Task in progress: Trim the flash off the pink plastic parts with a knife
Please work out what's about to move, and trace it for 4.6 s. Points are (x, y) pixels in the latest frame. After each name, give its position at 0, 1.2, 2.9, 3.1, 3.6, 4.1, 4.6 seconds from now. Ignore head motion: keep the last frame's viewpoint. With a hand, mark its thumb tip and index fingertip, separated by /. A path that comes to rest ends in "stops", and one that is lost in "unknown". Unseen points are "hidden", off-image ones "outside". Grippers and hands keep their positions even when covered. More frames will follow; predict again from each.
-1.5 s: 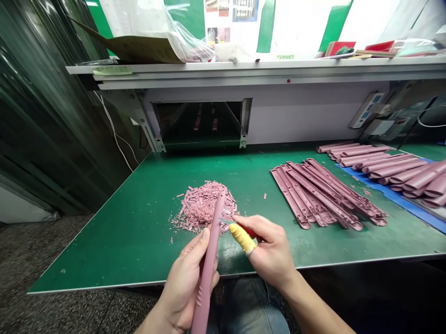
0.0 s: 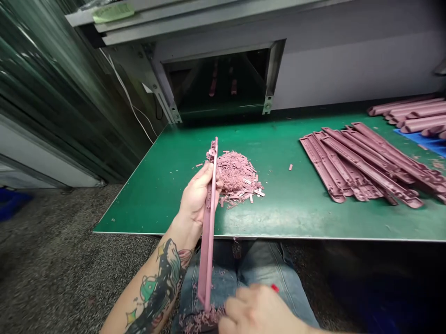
red-handled trimming knife: (273, 289) hidden hidden (274, 221) (248, 223) (253, 218) (255, 223)
long pink plastic part: (208, 223) (229, 223) (179, 194) (187, 217) (173, 181) (172, 238) (182, 197)
left hand: (216, 167)/(218, 163) (230, 211)/(233, 210) (204, 207)/(207, 195) (212, 229)/(233, 218) (196, 214)/(234, 212) (214, 240)/(236, 215) (199, 222)/(230, 217)
right hand: (217, 316)/(237, 322) (239, 195)/(250, 215) unknown

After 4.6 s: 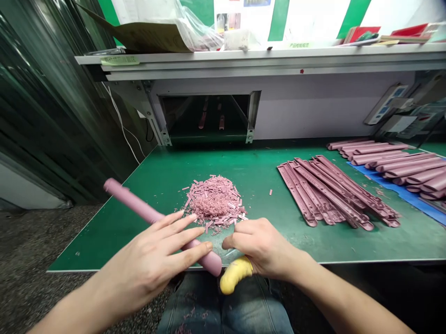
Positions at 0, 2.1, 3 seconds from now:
red-handled trimming knife: (236, 253) (206, 322) (212, 294)
long pink plastic part: (164, 228) (189, 236) (202, 232)
left hand: (180, 255)/(212, 249) (184, 214)/(197, 203) (205, 215)/(203, 203)
right hand: (226, 279)/(228, 252) outside/(201, 315) (216, 306)/(202, 286)

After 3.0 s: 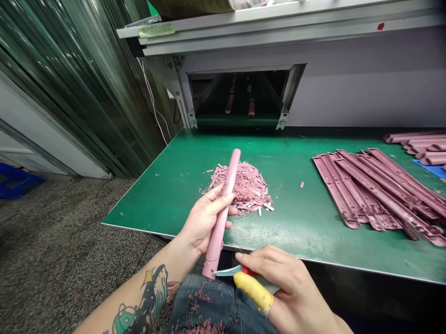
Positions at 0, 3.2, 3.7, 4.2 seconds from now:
red-handled trimming knife: (241, 270) (333, 179) (305, 219) (268, 204)
long pink plastic part: (222, 213) (388, 177) stops
long pink plastic part: hidden (227, 168) (267, 215) (221, 226)
right hand: (244, 281)/(231, 260) (293, 174)/(282, 172) (276, 211)/(264, 227) (280, 211)/(270, 209)

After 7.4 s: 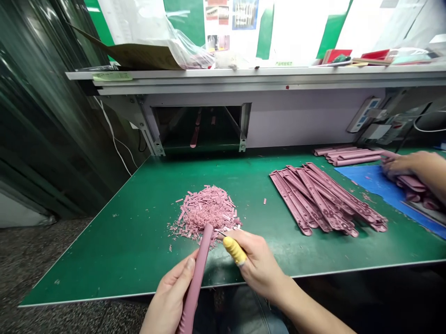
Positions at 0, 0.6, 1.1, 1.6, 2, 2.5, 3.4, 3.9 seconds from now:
red-handled trimming knife: (224, 235) (216, 255) (225, 286) (219, 236) outside (220, 231) (203, 312) (226, 303)
long pink plastic part: (196, 283) (186, 284) (177, 284) (197, 297) (177, 276) (196, 286) (132, 271) hidden
right hand: (227, 244)/(220, 246) (210, 259)/(225, 264) (214, 318)/(213, 291) (205, 247)/(224, 243) outside (197, 267)/(219, 242) (210, 319)/(200, 311) (206, 320)/(202, 305)

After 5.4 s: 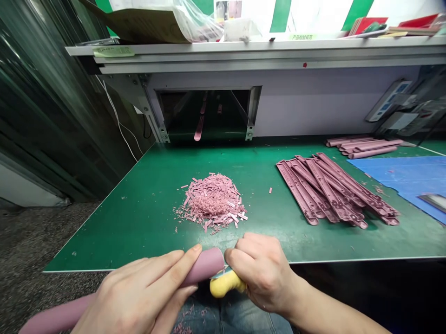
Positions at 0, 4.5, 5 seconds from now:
red-handled trimming knife: (223, 272) hidden (302, 241)
long pink plastic part: (132, 292) hidden (268, 220)
long pink plastic part: hidden (201, 206) (170, 227)
left hand: (187, 287)/(206, 252) (216, 187)/(216, 195) (177, 212)/(185, 222)

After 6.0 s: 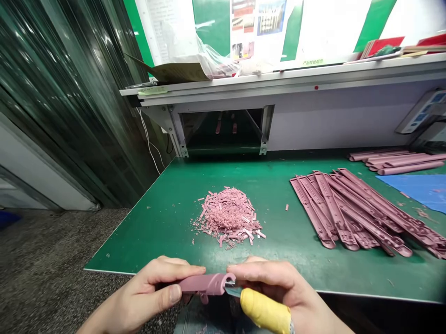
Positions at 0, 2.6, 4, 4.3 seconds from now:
red-handled trimming knife: (238, 292) (233, 314) (249, 227) (240, 228)
long pink plastic part: (183, 286) (199, 266) (217, 269) (220, 280)
left hand: (183, 290)/(205, 273) (200, 211)/(207, 209) (225, 246)/(227, 240) (226, 253)/(230, 244)
right hand: (248, 305)/(234, 274) (228, 313)/(220, 285) (240, 235)/(241, 235) (231, 237)/(245, 239)

